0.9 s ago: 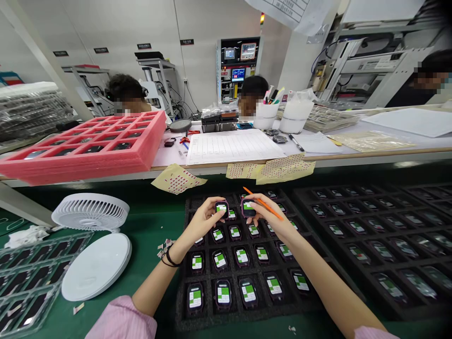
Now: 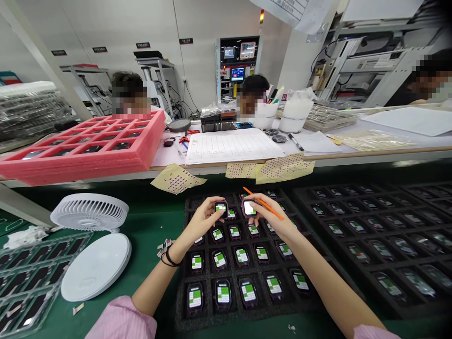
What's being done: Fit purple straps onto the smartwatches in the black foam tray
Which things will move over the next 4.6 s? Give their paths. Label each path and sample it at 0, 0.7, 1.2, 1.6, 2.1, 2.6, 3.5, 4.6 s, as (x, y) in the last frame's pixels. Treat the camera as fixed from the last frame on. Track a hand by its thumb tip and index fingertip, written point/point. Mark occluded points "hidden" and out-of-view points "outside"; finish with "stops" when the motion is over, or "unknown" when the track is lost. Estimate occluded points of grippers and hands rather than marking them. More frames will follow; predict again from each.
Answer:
purple smartwatch body: (221, 208) (222, 209) (222, 209) (223, 210) (235, 220) (235, 229) (234, 232) (231, 229)
purple smartwatch body: (249, 207) (251, 206) (252, 206) (255, 209) (242, 215) (242, 227) (242, 230) (238, 226)
orange stick tool: (263, 203) (264, 202) (266, 200) (267, 202) (254, 213) (259, 222) (257, 217) (296, 241)
left hand: (226, 210)/(224, 201) (226, 210)/(225, 202) (228, 211)/(225, 203) (230, 215)/(226, 203) (237, 230)/(239, 211) (240, 237)/(243, 215) (240, 241)/(245, 217) (235, 238)/(239, 212)
right hand: (249, 204)/(246, 201) (248, 210)/(248, 199) (254, 199)/(249, 198) (253, 200)/(251, 201) (243, 209)/(235, 209) (241, 229)/(230, 217) (248, 224)/(238, 207) (285, 224)/(260, 239)

